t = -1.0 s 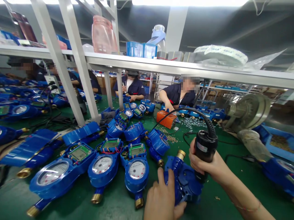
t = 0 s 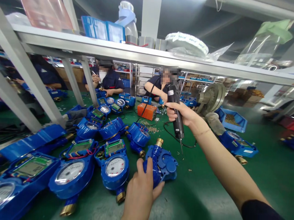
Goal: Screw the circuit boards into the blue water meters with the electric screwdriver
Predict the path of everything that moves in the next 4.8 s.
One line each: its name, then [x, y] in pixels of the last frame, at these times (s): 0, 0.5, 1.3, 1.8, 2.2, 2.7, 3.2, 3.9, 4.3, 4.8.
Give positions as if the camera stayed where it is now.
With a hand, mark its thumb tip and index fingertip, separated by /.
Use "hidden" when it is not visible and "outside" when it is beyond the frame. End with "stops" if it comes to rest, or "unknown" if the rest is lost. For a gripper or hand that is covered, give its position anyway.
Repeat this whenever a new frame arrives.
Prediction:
black electric screwdriver: [176, 113] [185, 152] [190, 161] [191, 159] [196, 162] stops
blue water meter: [159, 166] [160, 164] [159, 166] [162, 168] [162, 172] [160, 172] [154, 167] [153, 170] stops
blue display cover with window: hidden hidden hidden hidden hidden [166, 155] [157, 151] [164, 157] [166, 160] [167, 163]
left hand: [155, 178]/[149, 158] [155, 177]/[149, 159] [159, 179]/[159, 162] [163, 178]/[164, 163] [166, 185]/[160, 159] [160, 163]/[153, 155] [147, 158]/[143, 149] [169, 167]/[165, 138] [170, 171]/[168, 141] [171, 177]/[173, 148]
right hand: [165, 106]/[166, 106] [175, 139]/[175, 143] [181, 152]/[184, 149] [180, 150]/[181, 143] [176, 151]/[174, 152] [178, 154]/[169, 150] [162, 163]/[164, 147] [164, 172]/[165, 151] [162, 179]/[162, 145] [161, 181]/[164, 148]

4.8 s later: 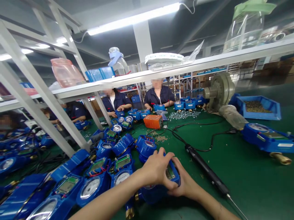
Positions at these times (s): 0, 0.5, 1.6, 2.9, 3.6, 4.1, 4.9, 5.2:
left hand: [174, 187]/[174, 155] [175, 191]/[175, 157] [173, 193]/[176, 160] [171, 192]/[176, 165] [172, 189]/[175, 166] [172, 190]/[174, 167] [164, 190]/[176, 169] [163, 192]/[175, 170]
right hand: [167, 193]/[168, 156] [168, 197]/[167, 158] [168, 199]/[166, 159] [167, 201]/[167, 158] [166, 201]/[167, 161] [166, 201]/[167, 161] [168, 194]/[164, 161] [168, 196]/[164, 162]

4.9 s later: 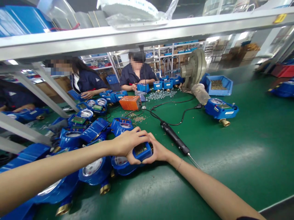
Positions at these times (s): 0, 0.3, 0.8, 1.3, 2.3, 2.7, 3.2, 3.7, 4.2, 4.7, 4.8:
black electric screwdriver: [175, 138] [175, 138] [175, 138] [175, 138] [175, 138] [175, 138] [175, 138] [175, 138] [172, 137] [173, 135] [171, 129]
blue water meter: [130, 159] [130, 159] [130, 159] [130, 161] [131, 156] [131, 156] [130, 156] [130, 157] [129, 157] [133, 167] [133, 167]
blue display cover with window: [142, 150] [143, 151] [142, 152] [142, 153] [149, 116] [163, 118] [150, 108] [146, 107] stops
left hand: [137, 162]/[150, 143] [136, 164]/[149, 144] [138, 165]/[147, 143] [137, 163]/[147, 142] [155, 124]/[153, 112] [164, 119]/[164, 114] [153, 109]/[153, 105] [129, 139]/[133, 132] [128, 171]/[122, 152] [139, 183]/[124, 168] [139, 183]/[123, 170]
right hand: [142, 164]/[139, 139] [141, 166]/[139, 139] [142, 166]/[140, 139] [142, 167]/[140, 138] [142, 170]/[141, 135] [144, 173]/[142, 134] [144, 172]/[141, 134] [143, 164]/[140, 135] [167, 134]/[170, 126] [163, 132]/[164, 129] [161, 129]/[162, 123]

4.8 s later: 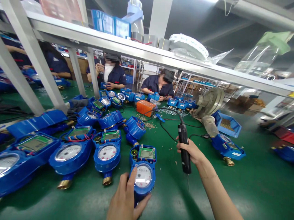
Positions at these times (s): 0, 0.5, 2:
black electric screwdriver: [184, 149] [172, 119] [160, 111]
right hand: [176, 145]/[177, 140] [161, 116]/[167, 114] [148, 117]/[154, 115]

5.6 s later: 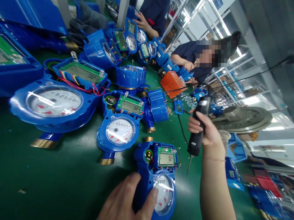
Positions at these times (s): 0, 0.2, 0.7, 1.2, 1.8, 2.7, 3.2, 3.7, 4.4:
black electric screwdriver: [199, 125] [190, 144] [180, 154] [179, 153] [183, 158] stops
blue water meter: hidden [158, 180] [160, 182] [165, 188] [171, 192] [165, 178] [165, 181] [162, 169] [166, 167]
right hand: [197, 113]/[194, 111] [188, 132]/[185, 130] [182, 143]/[183, 143] [182, 146]/[186, 140] [187, 167]/[188, 152] [177, 168]/[174, 146] [178, 172]/[174, 152] [181, 169]/[176, 153] [186, 174]/[182, 158]

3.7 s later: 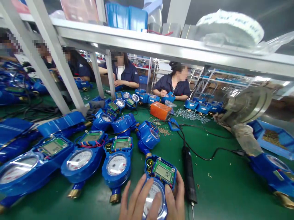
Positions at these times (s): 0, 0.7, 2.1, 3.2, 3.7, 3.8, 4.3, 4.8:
blue water meter: [157, 188] [155, 182] [154, 182] [155, 178] [155, 179] stops
blue water meter: [124, 124] [124, 124] [124, 124] [126, 120] [125, 112] stops

